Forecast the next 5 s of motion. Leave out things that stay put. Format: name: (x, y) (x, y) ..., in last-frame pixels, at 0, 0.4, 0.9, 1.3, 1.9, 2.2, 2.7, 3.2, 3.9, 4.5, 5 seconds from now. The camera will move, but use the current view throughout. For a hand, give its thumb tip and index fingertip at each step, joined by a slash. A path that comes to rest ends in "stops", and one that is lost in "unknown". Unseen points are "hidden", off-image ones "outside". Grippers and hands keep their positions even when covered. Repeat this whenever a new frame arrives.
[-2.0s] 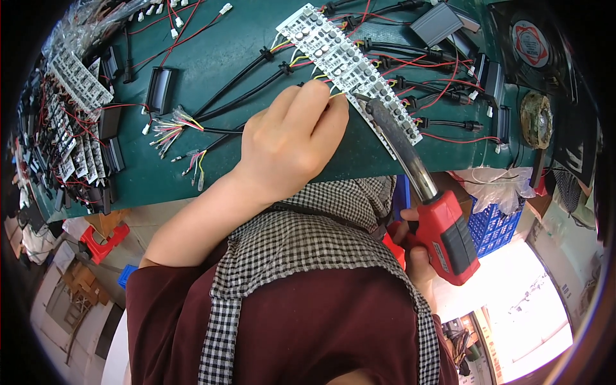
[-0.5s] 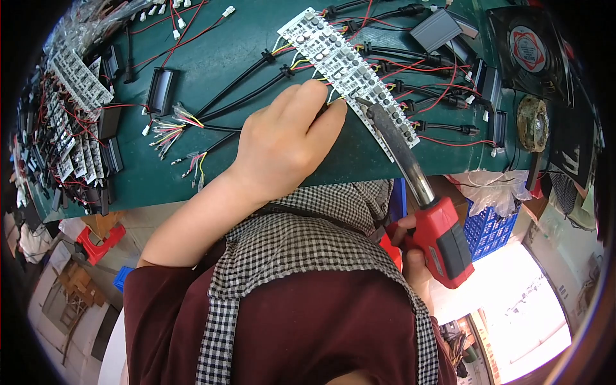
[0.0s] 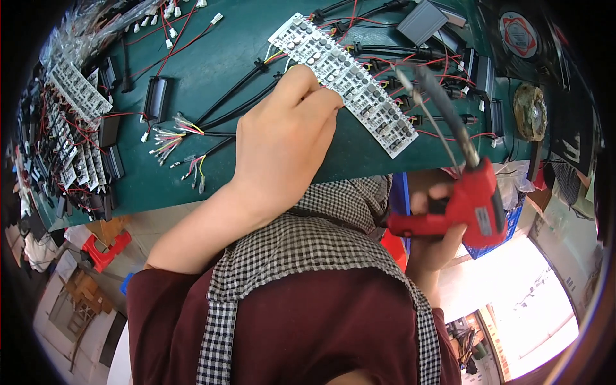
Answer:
red soldering gun: (470, 191) (460, 161) (435, 219) (427, 212) (417, 219) (425, 219) (484, 166) (430, 140) (465, 169) (467, 174) (455, 168)
white circuit board strip: (348, 79) (356, 81) (353, 79) (353, 79) (353, 79) (353, 79) (353, 79) (311, 73) stops
black cable with colored wires: (234, 135) (252, 139) (249, 136) (247, 135) (246, 137) (246, 136) (249, 134) (195, 123) (212, 117) stops
left hand: (328, 113)/(331, 105) (344, 112)/(341, 109) (337, 111)/(335, 108) (335, 110)/(335, 108) (333, 110)/(334, 109) (335, 111)/(335, 110) (333, 115)/(329, 118) (279, 107)/(281, 92) outside unknown
right hand: (464, 228)/(437, 182) (466, 198)/(441, 140) (404, 259)/(407, 210) (394, 249)/(402, 213) (378, 249)/(397, 216) (382, 249)/(404, 214) (488, 204)/(464, 146) (453, 179)/(416, 118) (471, 203)/(449, 158) (471, 209)/(452, 166) (380, 221)/(444, 155)

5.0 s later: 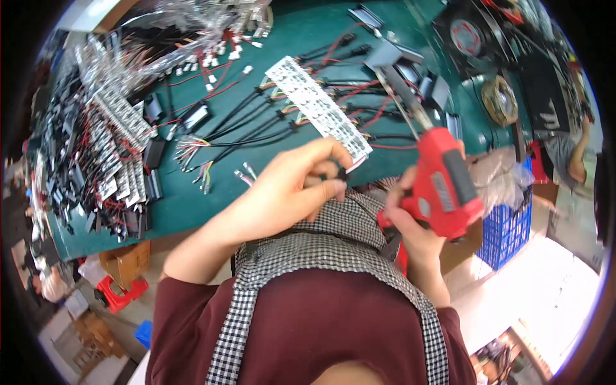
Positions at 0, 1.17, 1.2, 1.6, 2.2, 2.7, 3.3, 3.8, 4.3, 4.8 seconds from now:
red soldering gun: (438, 156) (420, 146) (420, 147) (425, 148) (441, 183) (448, 183) (421, 208) (417, 212) (414, 214) (420, 217)
black cable with colored wires: (322, 177) (327, 197) (327, 197) (333, 194) (233, 131) (146, 175) (248, 146) (249, 147) stops
left hand: (337, 184)/(345, 169) (357, 195)/(352, 185) (358, 194)/(353, 185) (360, 193)/(355, 189) (257, 123)/(265, 112) (198, 140)/(197, 119) (306, 147)/(306, 143) (304, 151)/(313, 132) stops
right hand: (390, 210)/(429, 151) (365, 191)/(419, 133) (364, 191)/(418, 133) (368, 192)/(406, 141) (401, 225)/(408, 186) (435, 231)/(417, 187) (398, 244)/(394, 222) (383, 255)/(400, 212) (378, 256)/(404, 207) (376, 259)/(399, 213)

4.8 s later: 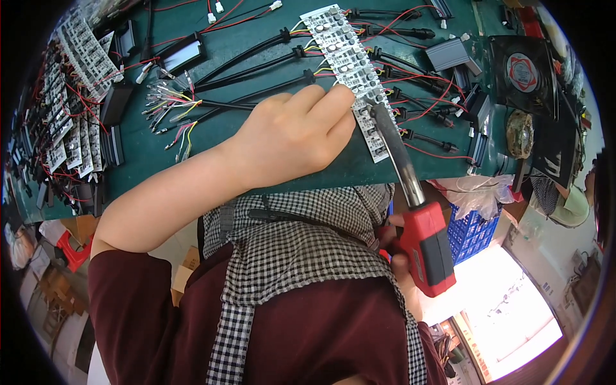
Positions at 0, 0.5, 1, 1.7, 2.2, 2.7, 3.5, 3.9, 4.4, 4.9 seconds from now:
red soldering gun: (423, 223) (422, 227) (419, 224) (414, 220) (415, 218) (419, 227) (425, 233) (429, 232) (412, 232) (406, 228)
right hand: (370, 258)/(400, 212) (373, 261)/(400, 213) (376, 260)/(405, 211) (371, 252)/(400, 212) (371, 253)/(401, 209) (373, 260)/(404, 214) (391, 262)/(396, 220) (405, 263)/(396, 223) (366, 260)/(388, 226) (366, 256)/(394, 219)

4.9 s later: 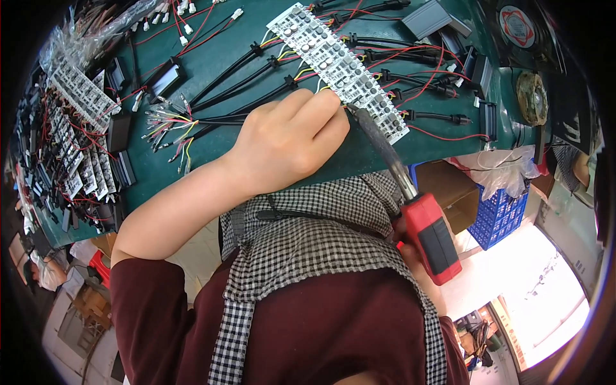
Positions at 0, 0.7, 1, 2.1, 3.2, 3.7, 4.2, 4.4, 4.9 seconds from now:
red soldering gun: (423, 216) (424, 219) (427, 226) (436, 207) (472, 145) (469, 183) (438, 216) (436, 212) (428, 209)
black cable with colored wires: (242, 123) (243, 122) (242, 122) (234, 118) (231, 116) (242, 132) (247, 130) stops
left hand: (325, 123)/(340, 109) (323, 127)/(340, 110) (323, 128)/(340, 110) (320, 120)/(334, 108) (323, 113)/(330, 103) (334, 110)/(334, 101) stops
right hand: (383, 249)/(409, 206) (383, 253)/(409, 209) (387, 253)/(412, 214) (406, 250)/(409, 202) (489, 188)/(456, 117) (463, 230)/(430, 166) (408, 257)/(411, 202) (410, 252)/(413, 199) (386, 244)/(405, 199)

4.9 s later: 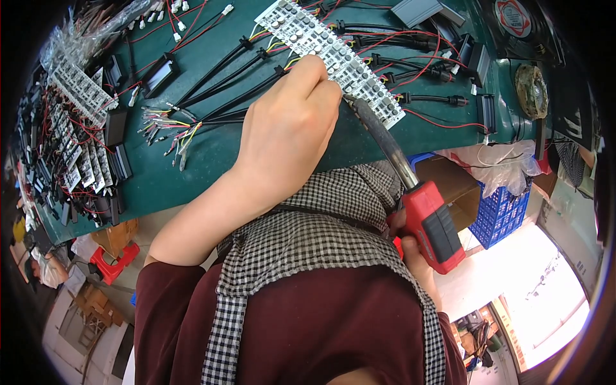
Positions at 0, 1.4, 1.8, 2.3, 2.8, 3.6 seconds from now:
red soldering gun: (425, 204) (453, 208) (454, 199) (460, 203) (461, 209) (471, 166)
black cable with colored wires: (242, 121) (258, 120) stops
black cable with colored wires: hidden hidden hidden hidden (97, 0) (362, 191)
left hand: (330, 101)/(332, 95) (336, 105)/(337, 94) outside (131, 6)/outside unknown
right hand: (382, 240)/(402, 194) (437, 251)/(429, 192) (437, 237)/(428, 190) (444, 239)/(432, 195) (442, 244)/(437, 201) (398, 200)/(429, 168)

